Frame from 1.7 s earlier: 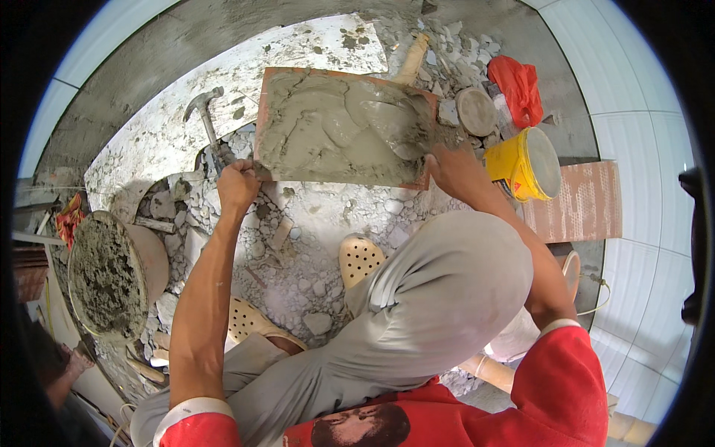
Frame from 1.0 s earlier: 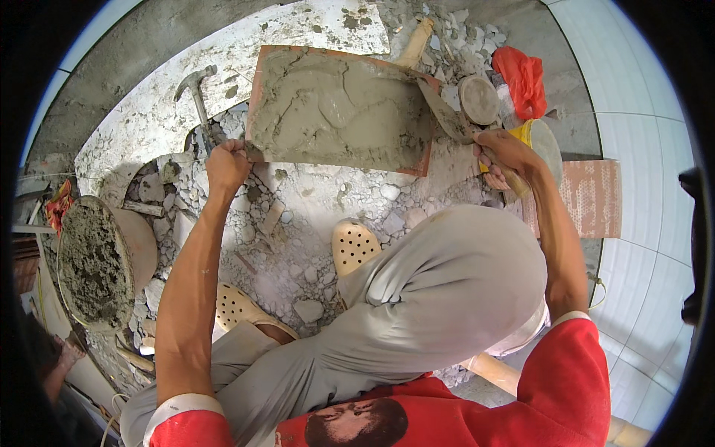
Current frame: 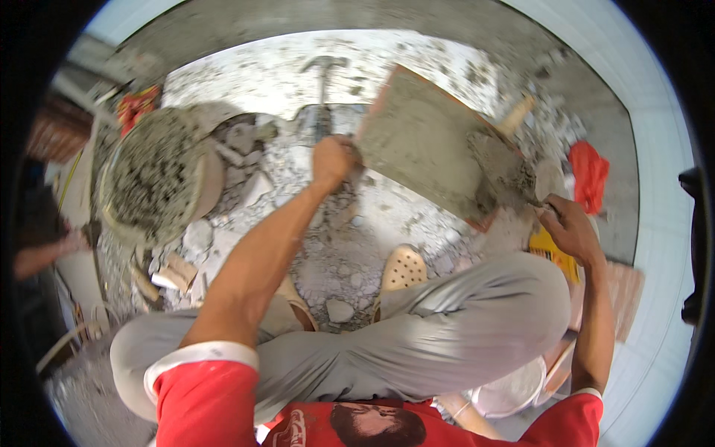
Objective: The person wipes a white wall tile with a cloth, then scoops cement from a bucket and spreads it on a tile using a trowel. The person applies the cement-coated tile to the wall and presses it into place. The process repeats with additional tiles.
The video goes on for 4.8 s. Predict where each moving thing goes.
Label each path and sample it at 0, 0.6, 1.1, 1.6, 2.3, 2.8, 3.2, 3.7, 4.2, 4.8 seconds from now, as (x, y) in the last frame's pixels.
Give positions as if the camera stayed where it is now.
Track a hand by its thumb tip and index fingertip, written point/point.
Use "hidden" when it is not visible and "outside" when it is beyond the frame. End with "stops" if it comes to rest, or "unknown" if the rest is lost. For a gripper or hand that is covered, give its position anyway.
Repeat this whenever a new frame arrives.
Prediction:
white tile with cement-coated back: (436, 145) (438, 180) (441, 146) (439, 150) (518, 52) hidden hidden hidden hidden hidden
trowel with wooden handle: (516, 186) (162, 167) (182, 158) (182, 158) (182, 158) hidden hidden hidden hidden hidden
left hand: (351, 152)/(351, 148) (362, 168)/(362, 174) (348, 113)/(345, 117) (355, 117)/(360, 116) outside unknown
right hand: (545, 216)/(549, 210) (178, 166)/(174, 158) (542, 171)/(540, 177) (507, 195)/(500, 192) (627, 174)/(610, 163) unknown

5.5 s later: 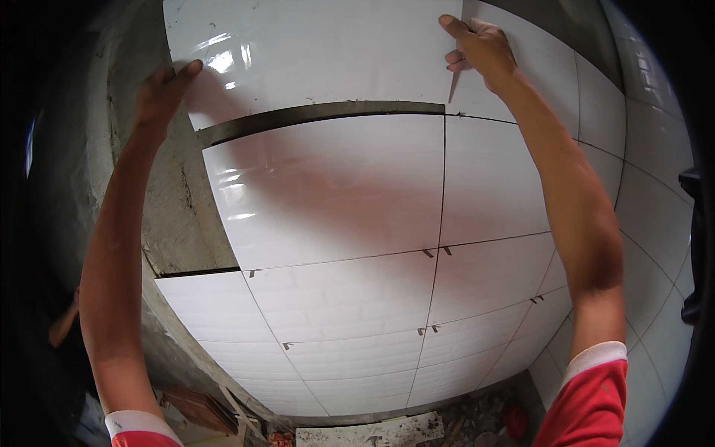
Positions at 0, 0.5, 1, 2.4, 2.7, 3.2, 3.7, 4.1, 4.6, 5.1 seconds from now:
white tile with cement-coated back: (316, 50) (317, 64) (315, 64) (316, 49) (317, 49) (320, 54) (319, 55) (322, 57) (297, 57) (327, 71)
left hand: (200, 62)/(181, 86) (205, 79)/(190, 99) (213, 83)/(197, 94) (214, 85)/(203, 103) (215, 84)/(205, 103) (217, 81)/(208, 101) (226, 88)/(212, 99) (266, 114)/(216, 125) (255, 56)/(276, 103) (187, 146)/(271, 125)
right hand: (439, 19)/(452, 39) (428, 28)/(442, 46) (434, 30)/(447, 46) (429, 34)/(450, 52) (430, 35)/(451, 53) (424, 19)/(444, 9) (411, 3)/outside outside outside (584, 63)/(601, 31)

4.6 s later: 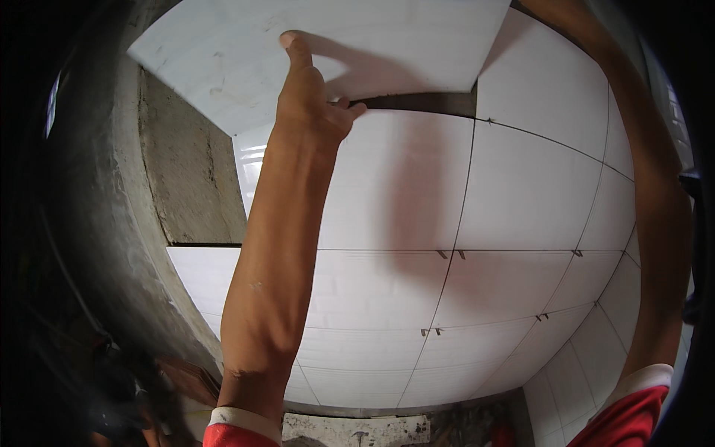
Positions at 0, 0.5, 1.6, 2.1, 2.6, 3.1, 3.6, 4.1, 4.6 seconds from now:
white tile with cement-coated back: (335, 45) (388, 72) outside outside outside outside outside outside outside
left hand: (294, 39)/(306, 85) (226, 119)/(302, 107) outside outside outside outside outside outside outside
right hand: outside (609, 98)/(630, 70) outside outside outside outside/(465, 446) (447, 438)/(447, 432) outside outside

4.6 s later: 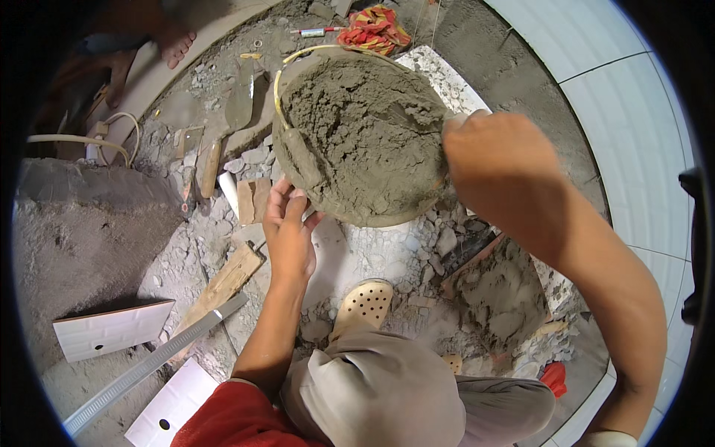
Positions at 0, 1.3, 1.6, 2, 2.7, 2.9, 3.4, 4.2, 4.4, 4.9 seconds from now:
white tile with cement-coated back: (499, 296) (499, 296) (499, 296) (499, 296) (518, 298) (514, 296) stops
trowel with wooden handle: (425, 123) (398, 176) (416, 170) (538, 245) (518, 328) (523, 328) (522, 326) (505, 328) (501, 325) (521, 331)
left hand: (301, 195)/(295, 176) (301, 201)/(289, 180) (299, 194)/(287, 177) (332, 242)/(337, 236) (429, 272)/(428, 267) (429, 280)/(431, 276) (427, 274)/(432, 273) stops
right hand: (466, 157)/(465, 154) (435, 199)/(436, 217) (463, 202)/(453, 213) (568, 313)/(554, 293) (503, 350)/(517, 342) (507, 348)/(520, 343) (509, 345)/(522, 339) (510, 338)/(497, 348) (504, 339)/(495, 349) (526, 343)/(519, 350)

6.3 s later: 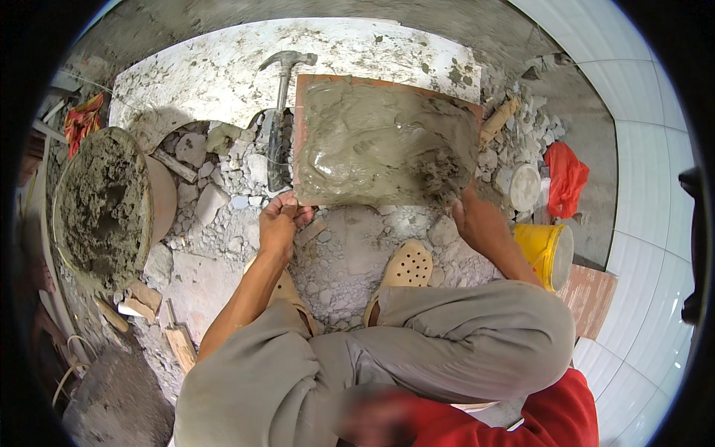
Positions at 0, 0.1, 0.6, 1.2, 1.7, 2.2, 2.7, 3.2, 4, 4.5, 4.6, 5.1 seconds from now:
trowel with wooden handle: (447, 183) (449, 184) (445, 190) (457, 178) (482, 190) (469, 200) (492, 186) (468, 192) (392, 193) (409, 203) (406, 199) (426, 195)
right hand: (455, 204)/(466, 202) (461, 205)/(470, 202) (465, 210)/(463, 227) (470, 197)/(478, 200) (501, 210)/(498, 224) (473, 224)/(482, 224) (509, 213)/(514, 214) (489, 190)/(481, 211) (411, 194)/(417, 203) (430, 209)/(437, 228) (428, 206)/(437, 213) (449, 213)/(460, 206)

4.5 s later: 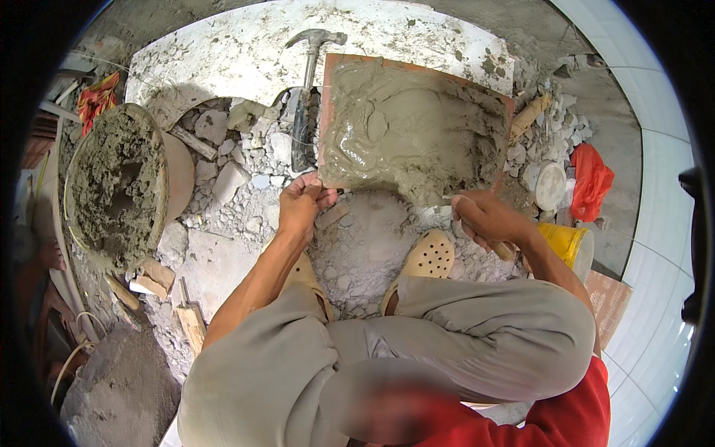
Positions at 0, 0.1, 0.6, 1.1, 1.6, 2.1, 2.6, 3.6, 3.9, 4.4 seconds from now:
white tile with cement-coated back: (411, 127) (412, 127) (413, 128) (410, 129) (411, 127) (406, 134) (413, 121) (416, 122) (464, 90) hidden
trowel with wooden handle: (436, 192) (433, 188) (453, 186) (512, 182) (529, 206) (321, 45) (102, 189) (102, 189) (102, 189) hidden
left hand: (317, 179)/(325, 175) (316, 180)/(325, 175) (314, 180)/(320, 176) (310, 178)/(316, 176) (311, 179)/(317, 175) (324, 175)/(331, 171) (310, 173)/(324, 163) (291, 110)/(314, 119) (256, 49)/(294, 67) unknown
right hand: (458, 201)/(463, 220) (456, 198)/(464, 206) (476, 206)/(488, 200) (531, 205)/(536, 209) (551, 220)/(558, 231) (409, 71)/(392, 38) (498, 20)/(506, 47) (528, 138)/(511, 136) (594, 156)/(571, 145) unknown

